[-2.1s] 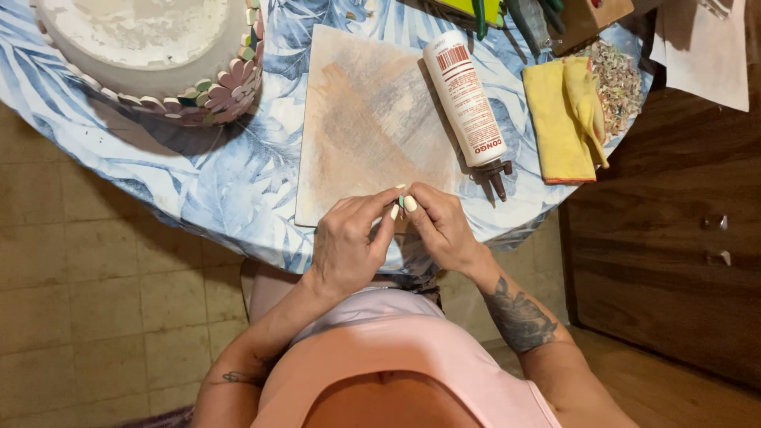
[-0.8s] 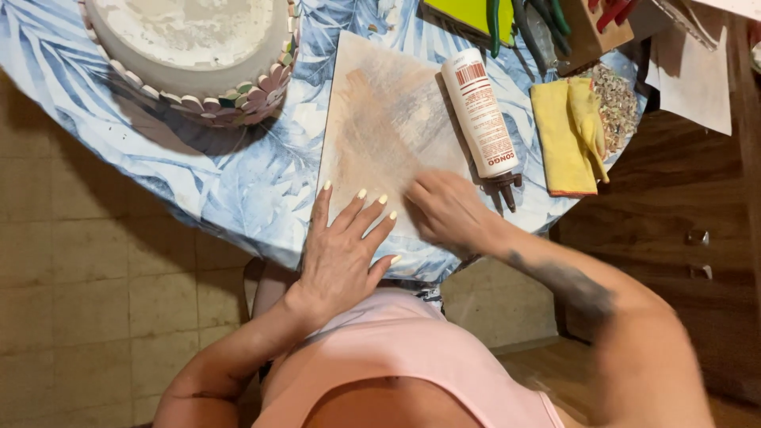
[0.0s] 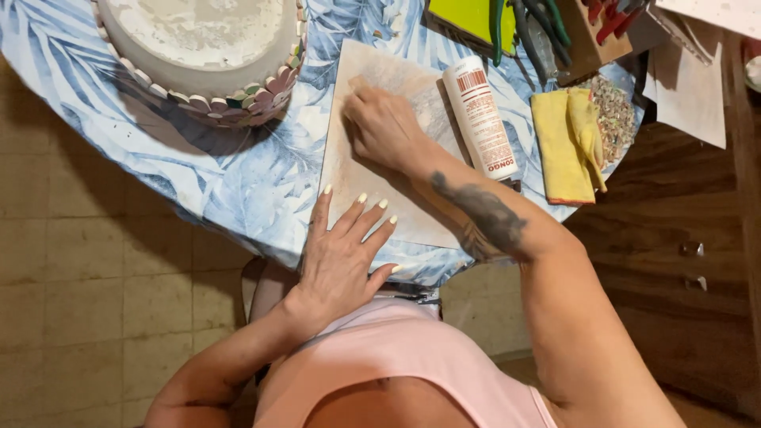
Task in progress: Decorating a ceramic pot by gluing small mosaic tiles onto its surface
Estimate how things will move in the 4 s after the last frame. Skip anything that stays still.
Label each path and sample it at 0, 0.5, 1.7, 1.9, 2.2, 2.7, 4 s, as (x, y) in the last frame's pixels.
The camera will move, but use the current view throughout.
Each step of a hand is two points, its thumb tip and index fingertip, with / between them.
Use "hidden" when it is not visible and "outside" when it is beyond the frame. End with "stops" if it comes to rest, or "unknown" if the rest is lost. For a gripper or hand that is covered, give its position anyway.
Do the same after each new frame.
left hand: (396, 267)/(393, 224) (420, 239)/(424, 199) (418, 217)/(426, 198) (413, 218)/(422, 198) (407, 252)/(410, 228) (397, 273)/(395, 239) (420, 242)/(429, 210)
right hand: (348, 121)/(357, 119) (445, 217)/(454, 232) (431, 202)/(429, 231) (420, 204)/(418, 225) (431, 215)/(437, 215) (363, 170)/(376, 170) (436, 211)/(437, 235)

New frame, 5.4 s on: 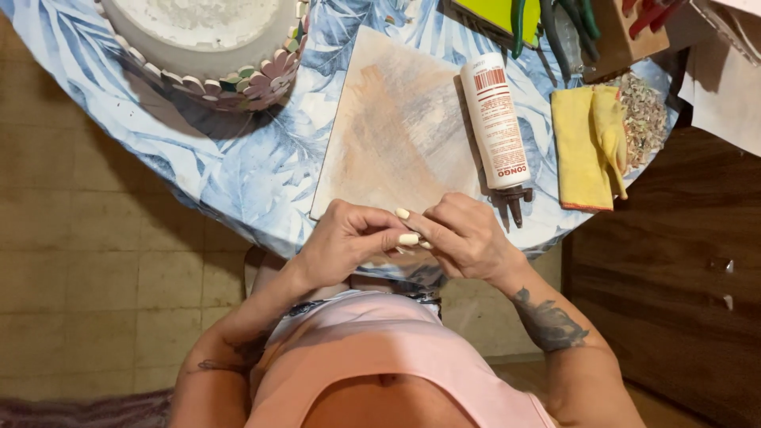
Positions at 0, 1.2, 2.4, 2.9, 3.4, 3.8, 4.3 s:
white glue bottle with brown nozzle: (497, 125) (630, 151) (616, 131) (491, 111) stops
small teal-green mosaic tile: (420, 238) (422, 209) (420, 209) (390, 190) (310, 150) (252, 64) (315, 13)
left hand: (411, 232)/(412, 238) (421, 207)/(410, 206) (420, 208)/(410, 207) (377, 186)/(381, 206) (293, 155)/(309, 171) (288, 185)/(301, 172) (290, 179)/(300, 166)
right hand: (428, 244)/(401, 216) (545, 198)/(616, 156) (521, 179)/(609, 135) (463, 141)/(468, 136) (316, 136)/(310, 137) (258, 55)/(251, 55) (317, 14)/(313, 0)

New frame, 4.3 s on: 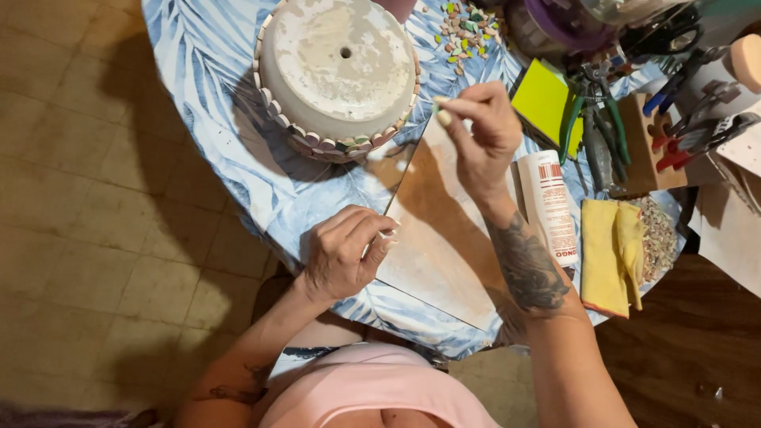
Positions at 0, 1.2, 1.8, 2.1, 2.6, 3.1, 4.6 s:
small teal-green mosaic tile: (436, 108) (370, 134) stops
left hand: (394, 241)/(394, 229) (390, 230)/(387, 235) stops
right hand: (441, 111)/(443, 101) (386, 133)/(376, 132) (382, 130)/(377, 128) (380, 131)/(379, 127) (384, 169)/(382, 142) (372, 172)/(370, 138) (387, 151)/(379, 147)

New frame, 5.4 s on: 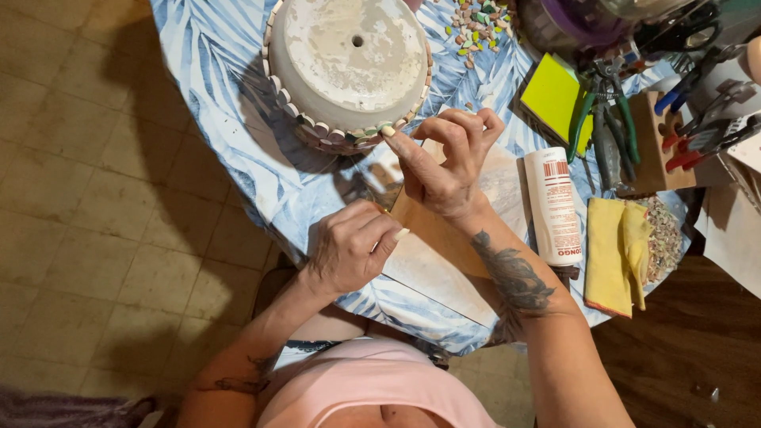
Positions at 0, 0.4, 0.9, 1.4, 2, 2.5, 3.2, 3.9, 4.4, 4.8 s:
left hand: (402, 228)/(392, 235) (401, 226)/(398, 230) (414, 223)/(416, 206) (407, 211)/(411, 199) (398, 217)/(415, 197) (398, 217)/(411, 201) (396, 217)/(413, 200) (392, 217)/(410, 201) (403, 209)/(408, 200) (402, 211)/(409, 205)
right hand: (398, 144)/(393, 142) (448, 131)/(449, 118) (545, 77)/(537, 63) (526, 44)/(514, 33) (555, 24)/(544, 13) (470, 8)/outside (490, 56)/(482, 40) (519, 18)/(514, 17) (497, 21)/(502, 19) (512, 42)/(508, 42)

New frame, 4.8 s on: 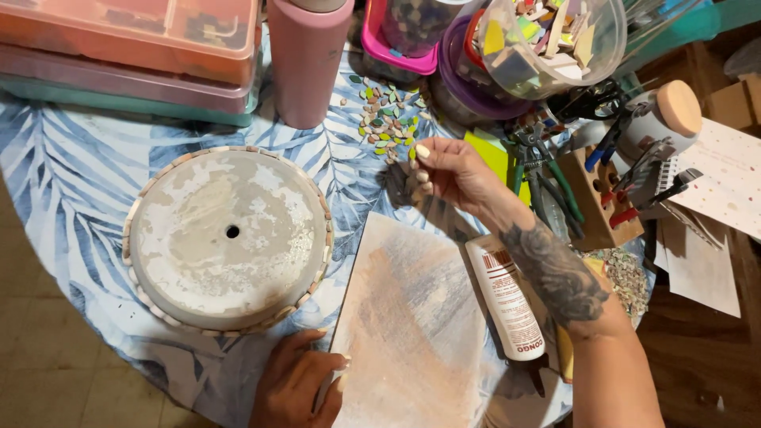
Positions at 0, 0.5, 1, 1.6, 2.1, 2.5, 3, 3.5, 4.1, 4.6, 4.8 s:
small lime-green mosaic tile: (413, 155) (410, 188) (412, 283) (416, 416) (412, 416) (408, 427) outside hidden hidden hidden hidden
left hand: (333, 375)/(339, 366) (333, 386)/(338, 375) outside/(418, 415) outside/(421, 423) outside outside outside outside outside stops
right hand: (419, 157)/(416, 156) (419, 189)/(413, 192) (417, 397)/(416, 392) (419, 398)/(420, 407) (421, 399)/(414, 408) (412, 413)/(403, 424) (422, 419)/outside (438, 417)/(447, 415) (412, 401)/(427, 403) (356, 316)/(370, 314) (424, 420)/(436, 419)

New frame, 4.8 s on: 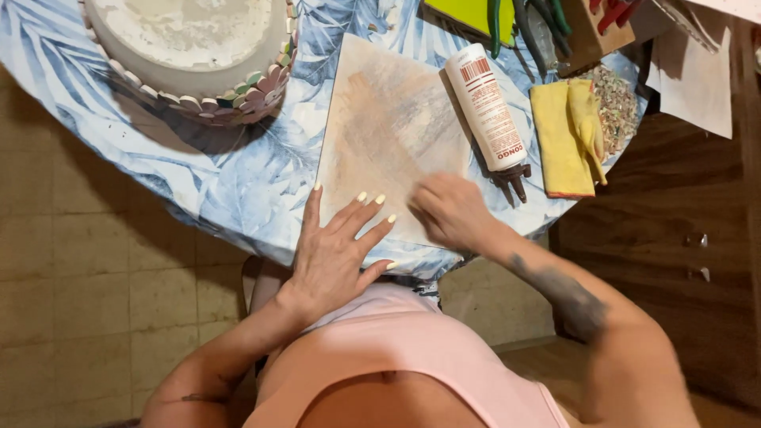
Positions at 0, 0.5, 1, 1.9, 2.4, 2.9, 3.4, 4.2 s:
small lime-green mosaic tile: hidden hidden (446, 201) (435, 204) (430, 205) (417, 201) hidden hidden
left hand: (393, 262)/(391, 224) (390, 267)/(392, 226) (415, 263)/(402, 220) (398, 273)/(394, 231) (415, 223)/(416, 194) (414, 208)/(418, 194) (402, 241)/(398, 215) (393, 254)/(392, 219)
right hand: (408, 204)/(420, 207) (351, 117)/(359, 126) (449, 200)/(450, 210) (342, 135)/(356, 133) (438, 201)/(438, 217) (422, 193)/(427, 217) (438, 209)/(447, 212) (423, 213)/(431, 210)

